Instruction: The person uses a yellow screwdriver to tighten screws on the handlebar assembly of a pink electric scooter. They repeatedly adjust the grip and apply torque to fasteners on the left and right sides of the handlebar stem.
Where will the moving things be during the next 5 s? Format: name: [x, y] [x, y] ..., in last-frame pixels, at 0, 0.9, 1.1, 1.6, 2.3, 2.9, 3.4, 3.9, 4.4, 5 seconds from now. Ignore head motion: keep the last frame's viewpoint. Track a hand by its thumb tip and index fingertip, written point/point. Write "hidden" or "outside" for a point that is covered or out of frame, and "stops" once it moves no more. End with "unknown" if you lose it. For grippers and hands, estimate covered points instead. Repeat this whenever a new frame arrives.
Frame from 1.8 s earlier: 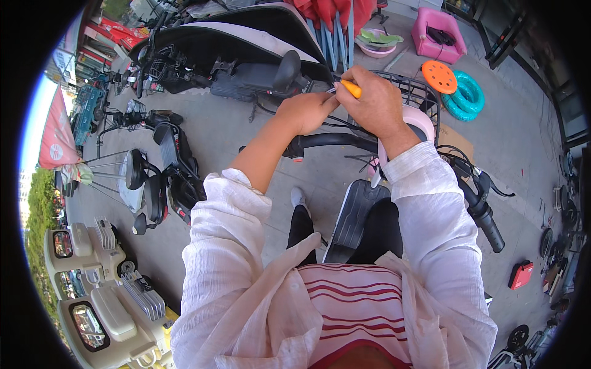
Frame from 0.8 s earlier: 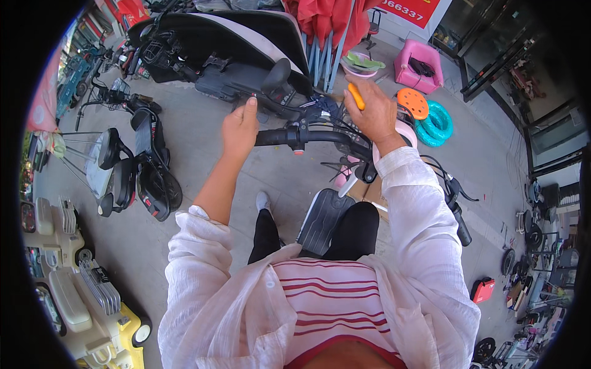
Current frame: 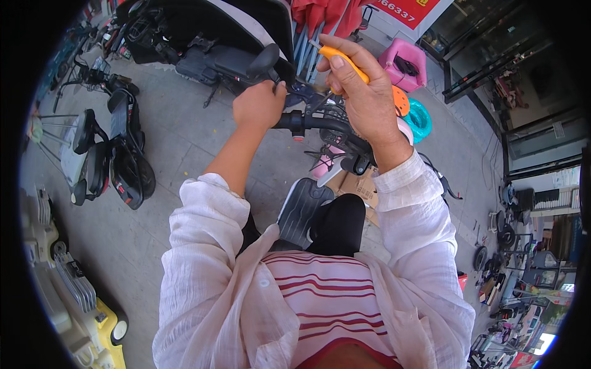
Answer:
yellow T-handle screwdriver: [338, 59] [315, 72] [306, 70] [309, 84] [309, 89] [308, 85] [295, 79] [311, 101] [321, 73] [285, 65]
pink electric scooter: [360, 155] [360, 155] [362, 156] [360, 158] [358, 158] [357, 157] [347, 152] [362, 152] [360, 154] [359, 156]
right hand: [332, 59]/[320, 41] [324, 81]/[306, 54] [315, 75]/[318, 54] [306, 75]/[295, 62] [335, 72]/[330, 55] [313, 71]/[302, 53] [294, 58]/[277, 56] [295, 88]/[307, 68] [301, 84]/[322, 69] [281, 69]/[301, 64]

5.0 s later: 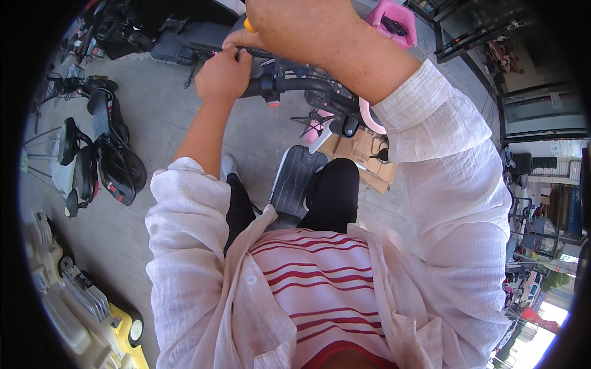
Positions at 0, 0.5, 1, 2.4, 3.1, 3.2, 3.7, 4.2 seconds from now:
yellow T-handle screwdriver: [249, 25] [242, 16] [261, 33] [271, 38] [278, 42] [279, 42] [491, 99] [478, 173]
pink electric scooter: [349, 118] [339, 128] [348, 117] [332, 124] [343, 119] [346, 118] [347, 120] [350, 122]
left hand: [243, 52]/[235, 60] [246, 54]/[237, 61] [249, 54]/[241, 64] [243, 52]/[238, 60] [236, 52]/[229, 58] [239, 50]/[230, 57] [246, 57]/[242, 49] [250, 57]/[231, 63]
right hand: [245, 30]/[270, 22] [243, 37]/[263, 29] [229, 39]/[249, 55] outside/[244, 26] [243, 21]/[243, 16] outside [504, 100]/[493, 84] [491, 175]/[480, 168]

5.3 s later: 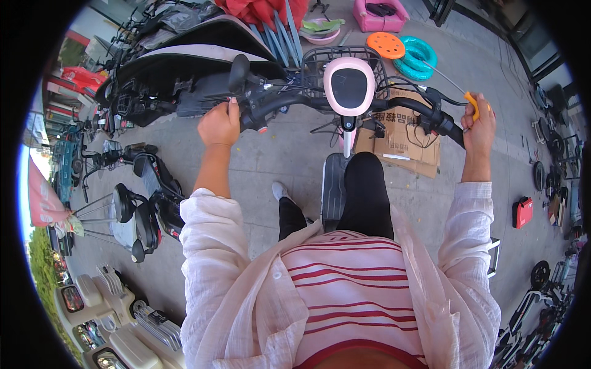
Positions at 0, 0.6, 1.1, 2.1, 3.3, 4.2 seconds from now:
yellow T-handle screwdriver: [468, 97] [465, 100] [496, 118] [453, 102] [456, 103] [452, 99]
left hand: [234, 100]/[229, 112] [234, 101]/[231, 94] [227, 102]/[226, 96] [233, 106]/[233, 96] [233, 104]/[232, 93] [234, 104]/[229, 100]
right hand: [481, 95]/[470, 93] [478, 97]/[467, 96] [506, 111]/[497, 115] [450, 107]/[453, 100] [458, 110]/[458, 103] [458, 107]/[457, 100]

